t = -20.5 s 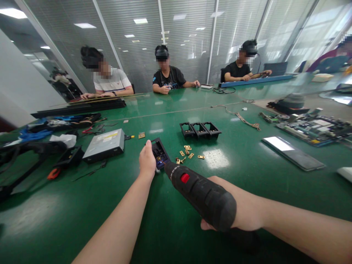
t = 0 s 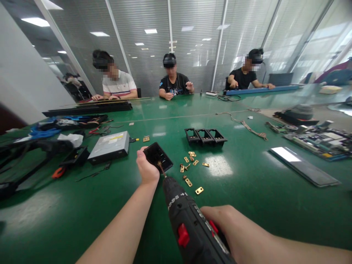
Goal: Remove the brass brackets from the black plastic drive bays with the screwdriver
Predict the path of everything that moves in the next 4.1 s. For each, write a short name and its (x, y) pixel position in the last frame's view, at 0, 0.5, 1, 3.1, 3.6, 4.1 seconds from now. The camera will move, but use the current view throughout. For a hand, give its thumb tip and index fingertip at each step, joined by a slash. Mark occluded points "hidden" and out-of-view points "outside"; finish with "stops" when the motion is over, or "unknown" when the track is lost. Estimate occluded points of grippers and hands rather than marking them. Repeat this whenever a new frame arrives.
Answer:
black cordless screwdriver with red switch: (193, 227) (192, 226) (205, 222) (210, 202) stops
right hand: outside/(196, 241) outside/(196, 243) outside/(204, 243) (213, 251)/(213, 225) (212, 252)/(214, 226) (211, 255)/(219, 232)

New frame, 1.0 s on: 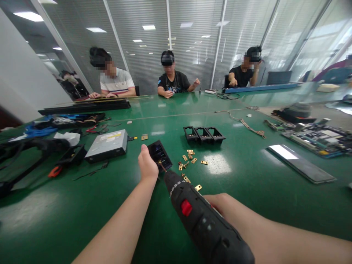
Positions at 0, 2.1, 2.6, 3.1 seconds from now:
black cordless screwdriver with red switch: (202, 219) (208, 199) stops
left hand: (143, 145)/(153, 154) (150, 143)/(159, 153) stops
right hand: outside/(202, 240) (210, 247)/(211, 222) (209, 248)/(212, 223) (208, 251)/(217, 228)

